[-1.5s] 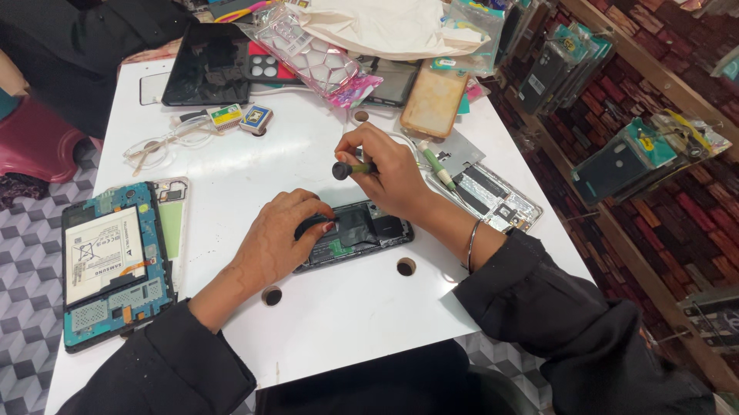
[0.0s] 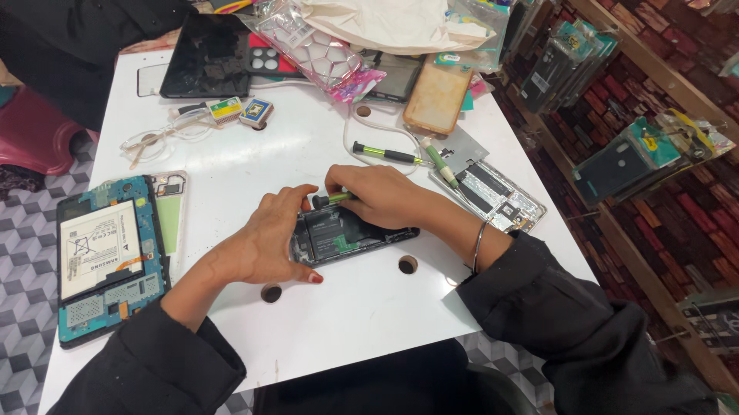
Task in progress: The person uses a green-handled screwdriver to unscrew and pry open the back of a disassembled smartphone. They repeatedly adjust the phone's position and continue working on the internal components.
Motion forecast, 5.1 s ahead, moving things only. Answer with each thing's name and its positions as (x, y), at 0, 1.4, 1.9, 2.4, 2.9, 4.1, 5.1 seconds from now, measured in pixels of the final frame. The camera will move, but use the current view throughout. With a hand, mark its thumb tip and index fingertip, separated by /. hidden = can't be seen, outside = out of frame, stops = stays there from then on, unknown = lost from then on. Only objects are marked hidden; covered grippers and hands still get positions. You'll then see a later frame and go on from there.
green and black screwdriver: (346, 196) (346, 205) (340, 209) (336, 201) (342, 187) (351, 170) (339, 226)
dark smartphone with back removed: (353, 231) (362, 222) (361, 223) (362, 221) (362, 218) (364, 219) (368, 219)
left hand: (319, 283)/(315, 189) (336, 275)/(313, 208) (336, 275)/(314, 195) (339, 272)/(311, 184) (338, 271)/(310, 188) (338, 271)/(314, 205) (323, 272)/(313, 200)
right hand: (340, 207)/(335, 193) (332, 219)/(326, 209) (330, 225)/(322, 214) (323, 214)/(324, 203) (324, 195)/(324, 193) (332, 179)/(332, 182) (339, 234)/(321, 230)

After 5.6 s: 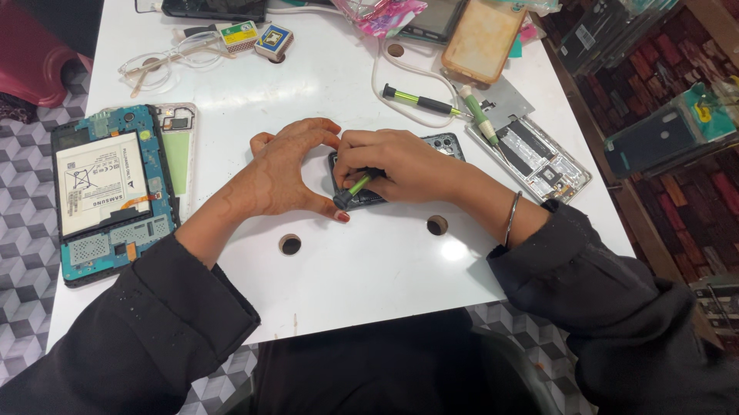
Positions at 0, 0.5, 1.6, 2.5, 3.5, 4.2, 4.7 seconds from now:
green and black screwdriver: (366, 179) (365, 174) (362, 121) (355, 131) (344, 163) (350, 161) (351, 155)
left hand: (342, 227)/(337, 148) (342, 226)/(336, 147) (343, 227)/(339, 150) (345, 228)/(340, 145) (347, 198)/(331, 189) (352, 197)/(340, 178) (343, 190)/(339, 173)
right hand: (364, 187)/(346, 182) (364, 188)/(344, 178) (351, 145)/(369, 59) (345, 157)/(352, 66) (346, 169)/(338, 136) (339, 172)/(344, 128) (354, 162)/(355, 126)

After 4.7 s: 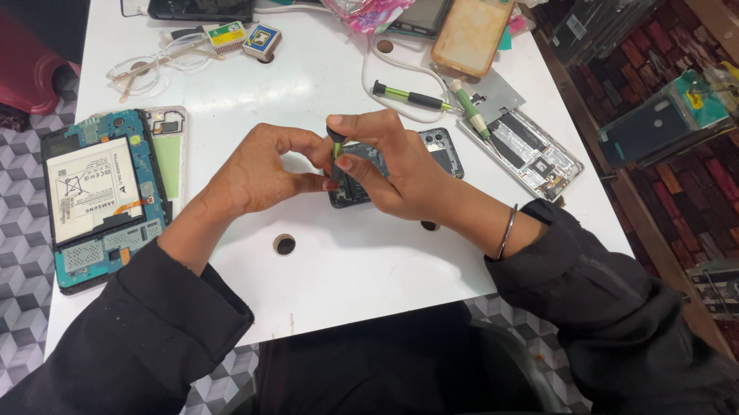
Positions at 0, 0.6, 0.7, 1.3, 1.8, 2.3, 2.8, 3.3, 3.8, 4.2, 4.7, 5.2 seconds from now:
green and black screwdriver: (337, 156) (339, 152) (341, 150) (344, 153) (343, 149) (345, 144) stops
left hand: (333, 191)/(329, 173) (327, 182)/(331, 166) (328, 176)/(330, 165) (320, 138)/(308, 129) (316, 134)/(298, 129) (305, 131)/(282, 133) (296, 132)/(272, 130) (292, 128)/(253, 135) (274, 130)/(233, 134) (275, 132)/(233, 135) (286, 133)/(256, 136) (291, 134)/(262, 136)
right hand: (341, 162)/(341, 127) (337, 176)/(347, 126) (338, 161)/(349, 119) (334, 180)/(350, 125) (339, 171)/(347, 113) (344, 160)/(350, 107) (346, 158)/(352, 101) stops

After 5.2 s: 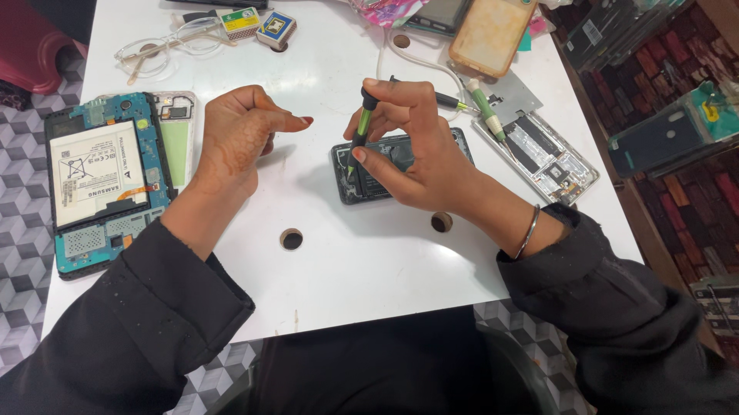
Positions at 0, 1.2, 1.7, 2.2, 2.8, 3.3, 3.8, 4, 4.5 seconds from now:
green and black screwdriver: (360, 133) (361, 133) (359, 139) (358, 138) (351, 148) (353, 157) (363, 140) (372, 124) (421, 79)
left hand: (302, 123)/(273, 124) (305, 106)/(286, 120) (305, 106)/(291, 116) (307, 107)/(291, 117) (336, 167)/(323, 145) (342, 190)/(345, 165) (343, 189)/(348, 162) (342, 190)/(348, 163) (352, 209)/(351, 150)
right hand: (362, 152)/(371, 87) (350, 158)/(372, 93) (359, 153)/(365, 102) (358, 150)/(366, 97) (353, 169)/(362, 119) (341, 190)/(363, 126) (342, 162)/(383, 99) (352, 131)/(401, 71) (400, 64)/(446, 14)

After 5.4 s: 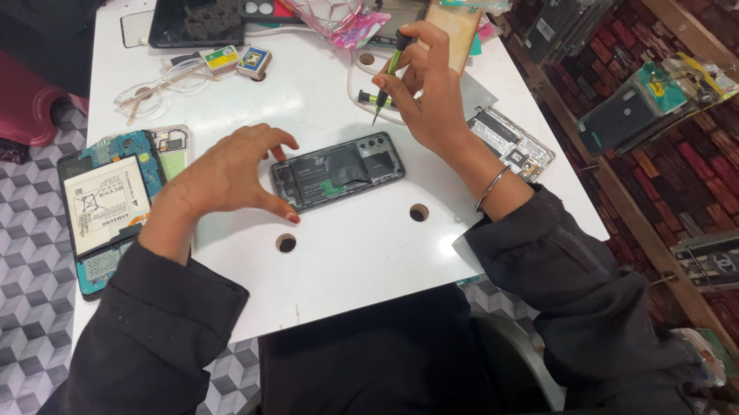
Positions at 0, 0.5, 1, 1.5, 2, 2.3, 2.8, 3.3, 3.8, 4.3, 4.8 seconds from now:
green and black screwdriver: (388, 78) (388, 82) (369, 87) (381, 77) (380, 81) (382, 80) (397, 61) (393, 65) (390, 68) (384, 74) (374, 80)
left hand: (292, 218)/(292, 149) (343, 220)/(353, 167) (350, 203)/(354, 167) (344, 202)/(348, 169) (344, 205)/(347, 171) (346, 207)/(350, 170) (341, 209)/(348, 170) (341, 207)/(353, 173) stops
right hand: (376, 76)/(409, 33) (378, 81)/(395, 60) (360, 105)/(360, 47) (375, 112)/(388, 25) (366, 113)/(401, 27) (372, 108)/(402, 24) (383, 87)/(424, 14) (379, 90)/(419, 19) (378, 95)/(413, 19) (373, 102)/(404, 21) (363, 113)/(387, 27)

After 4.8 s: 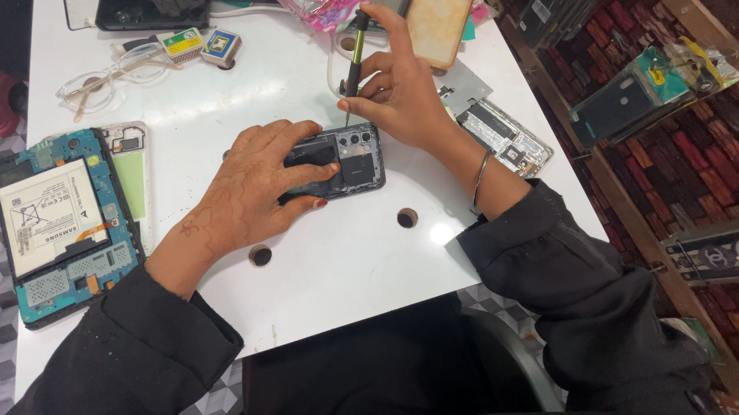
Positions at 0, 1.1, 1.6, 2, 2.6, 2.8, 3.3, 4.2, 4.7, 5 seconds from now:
green and black screwdriver: (354, 69) (356, 65) (372, 55) (358, 80) (340, 116) (340, 117) (340, 108) (336, 118) (344, 102) (350, 76)
left hand: (322, 211)/(333, 179) (316, 208)/(331, 171) (304, 212)/(323, 172) (301, 214)/(318, 173) (302, 217)/(319, 171) (300, 216)/(320, 173) (299, 218)/(320, 175) stops
right hand: (344, 105)/(368, 8) (345, 102)/(376, 12) (356, 78)/outside (361, 113)/(361, 20) (349, 152)/(326, 60) (348, 150)/(328, 59) (338, 139)/(339, 49) (341, 157)/(319, 62) (340, 137)/(336, 47) (336, 107)/(370, 15)

